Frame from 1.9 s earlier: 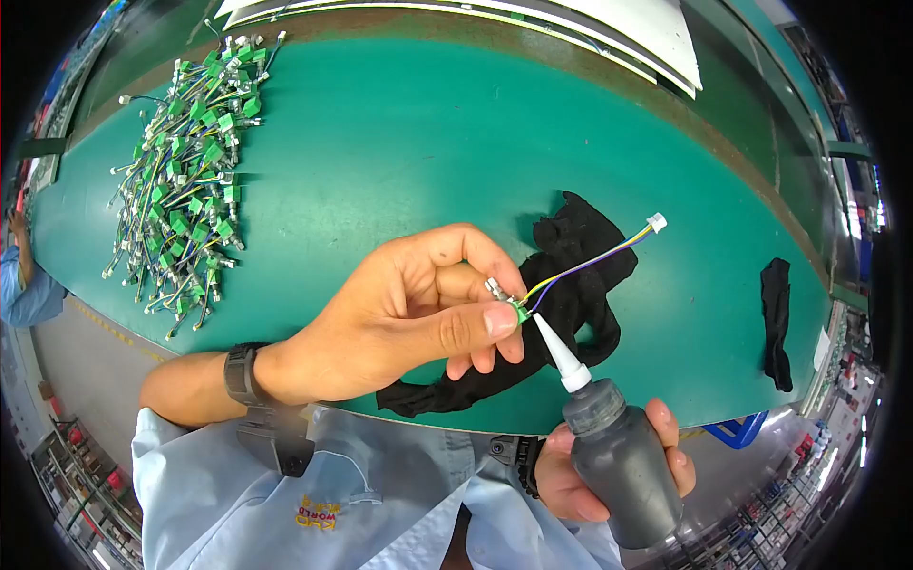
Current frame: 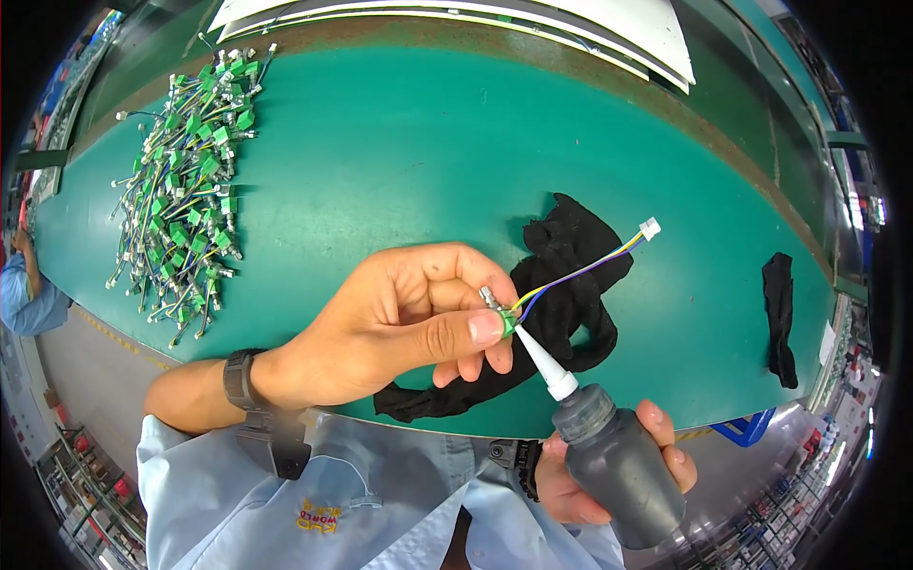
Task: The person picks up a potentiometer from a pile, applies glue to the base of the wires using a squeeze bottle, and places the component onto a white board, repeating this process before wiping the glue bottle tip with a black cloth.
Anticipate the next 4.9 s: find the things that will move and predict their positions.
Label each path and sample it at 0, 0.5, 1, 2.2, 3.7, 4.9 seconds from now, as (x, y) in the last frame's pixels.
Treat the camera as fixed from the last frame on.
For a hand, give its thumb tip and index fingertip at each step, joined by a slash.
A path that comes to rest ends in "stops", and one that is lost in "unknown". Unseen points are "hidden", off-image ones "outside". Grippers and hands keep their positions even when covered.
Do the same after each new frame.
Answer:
green potentiometer with wires: hidden (506, 319) (506, 319) (499, 328) (483, 296) (467, 251)
right hand: (590, 510)/(675, 464) (570, 521)/(658, 462) (587, 534)/(669, 470) (577, 519)/(665, 474) (602, 528)/(687, 474) (597, 526)/(683, 468)

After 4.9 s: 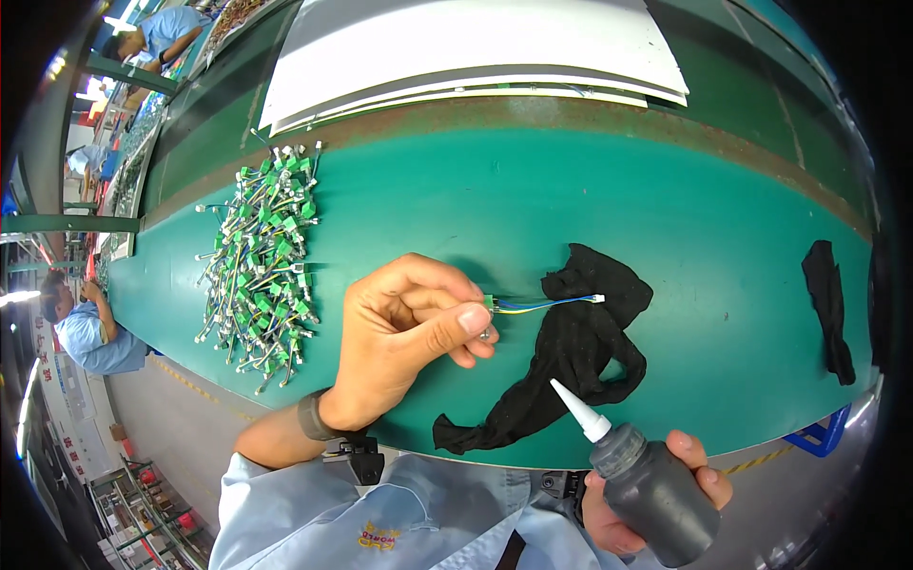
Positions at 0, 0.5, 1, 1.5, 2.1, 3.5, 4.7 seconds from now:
dark glue squeeze bottle with white nozzle: (651, 490) (649, 489) (650, 488) (652, 494) (650, 491) (626, 493) (625, 493)
green potentiometer with wires: (491, 305) (480, 305) (477, 308) (503, 337) (501, 347) hidden (523, 360)
left hand: (474, 306)/(467, 291) (475, 312)/(461, 286) (461, 316)/(467, 294) (487, 344)/(477, 318) (486, 353)/(474, 334) unknown
right hand: (627, 546)/(713, 485) (633, 540)/(715, 477) (643, 548)/(715, 470) (637, 546)/(715, 476) (642, 549)/(707, 470) (586, 542)/(689, 495) (580, 541)/(689, 492)

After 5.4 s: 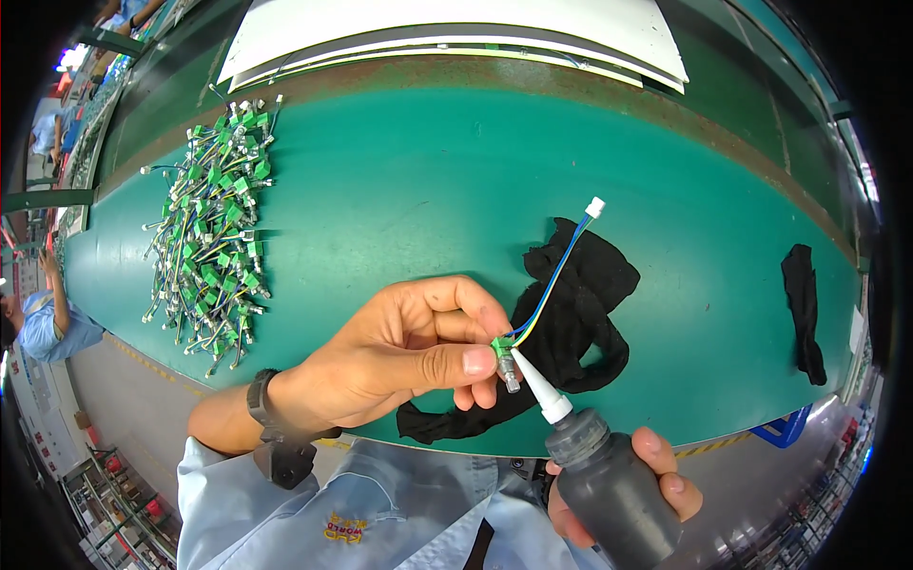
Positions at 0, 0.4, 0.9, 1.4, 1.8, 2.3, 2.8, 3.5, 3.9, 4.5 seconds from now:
dark glue squeeze bottle with white nozzle: (609, 487) (609, 488) (618, 485) (625, 480) (644, 469) (629, 480) (624, 478) (645, 474) (645, 469) (647, 466)
left hand: (491, 355)/(498, 332) (489, 356)/(497, 336) (488, 356)/(499, 342) (483, 356)/(502, 347) (479, 354)/(506, 346) (478, 354)/(508, 344) (475, 358)/(506, 348) (470, 348)/(503, 336) stops
right hand: (563, 538)/(677, 492) (562, 537)/(681, 483) (581, 544)/(684, 478) (590, 536)/(695, 484) (625, 526)/(707, 456) (579, 514)/(683, 477) (577, 501)/(637, 464) (622, 538)/(705, 466) (628, 534)/(706, 449) (628, 533)/(707, 448)

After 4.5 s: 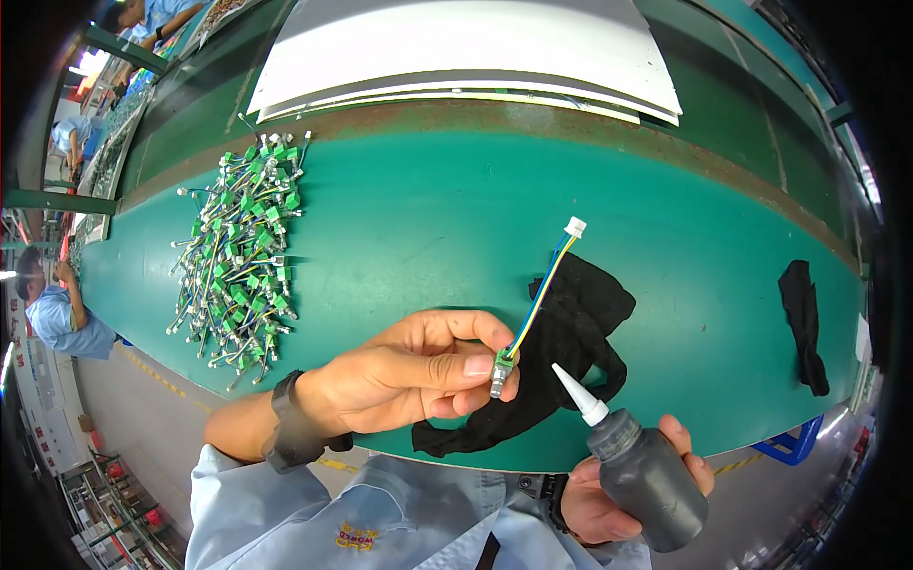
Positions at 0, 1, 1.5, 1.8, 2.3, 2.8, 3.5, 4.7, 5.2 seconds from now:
dark glue squeeze bottle with white nozzle: (645, 475) (649, 473) (649, 474) (645, 474) (663, 475) (698, 448) (686, 461) (679, 458) (608, 456)
green potentiometer with wires: (505, 359) (481, 343) (481, 335) (481, 313) (467, 288) (434, 249) (429, 253) (597, 73) outside
left hand: (483, 361)/(511, 353) (462, 350)/(459, 326) (466, 344)/(464, 320) (465, 333)/(461, 305) (458, 305)/(452, 278) (424, 269)/(423, 250) (414, 276)/(406, 232) (585, 88)/(558, 63) outside
right hand: (627, 538)/(703, 457) (641, 531)/(705, 446) (642, 529)/(707, 443) (615, 527)/(694, 449) (641, 525)/(697, 446) (710, 488)/(734, 422) (698, 503)/(728, 424) (683, 513)/(706, 425) (635, 447)/(619, 398)

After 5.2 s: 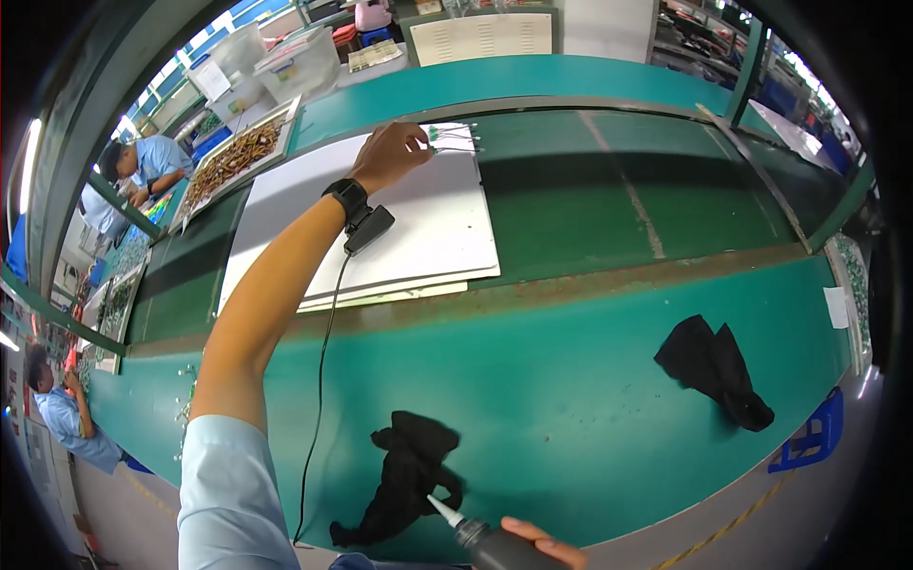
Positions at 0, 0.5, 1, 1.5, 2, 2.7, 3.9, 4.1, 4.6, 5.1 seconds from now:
dark glue squeeze bottle with white nozzle: (506, 551) (466, 528) (468, 526) (468, 527) (467, 526) (525, 550) (527, 537) (533, 532) (500, 537) (534, 546)
green potentiometer with wires: hidden hidden hidden hidden hidden hidden hidden hidden (169, 368) (297, 429)
left hand: (427, 153)/(422, 146) (432, 149)/(426, 140) (430, 149)/(423, 141) (428, 150)/(422, 139) (428, 148)/(420, 137) (312, 168)/(320, 179) (211, 383)/(205, 375) (217, 379)/(211, 368) (176, 375)/(173, 367) (304, 449)/(304, 426)
right hand: (528, 541)/(513, 504) outside/(562, 542) outside/(572, 543) outside/(557, 538) outside/(548, 530) (536, 545)/(527, 510) (550, 560)/(547, 517) (559, 558)/(551, 517) outside/(535, 523) (555, 564)/(563, 520)

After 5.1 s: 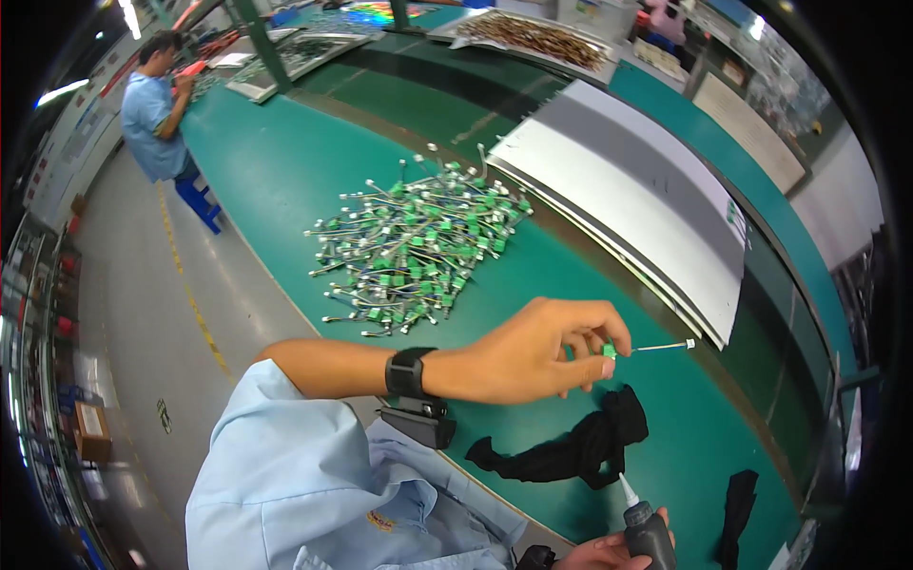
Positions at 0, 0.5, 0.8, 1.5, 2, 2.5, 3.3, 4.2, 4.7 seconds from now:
dark glue squeeze bottle with white nozzle: (646, 539) (619, 535) (612, 532) (610, 525) (607, 527) (608, 525) (611, 523) (613, 525) (622, 526)
green potentiometer with wires: (609, 352) (597, 389) (592, 409) (592, 419) stops
left hand: (608, 375)/(615, 354) (594, 395)/(598, 387) (588, 407)/(592, 403) (586, 417)/(590, 412) (589, 418)/(589, 420) stops
right hand: (660, 557)/(675, 528) outside/(652, 540) outside/(646, 542) (579, 555)/(641, 528) (580, 556)/(641, 533) (586, 551)/(639, 528) (585, 553)/(644, 529) (590, 556)/(649, 535) (600, 562)/(656, 534)

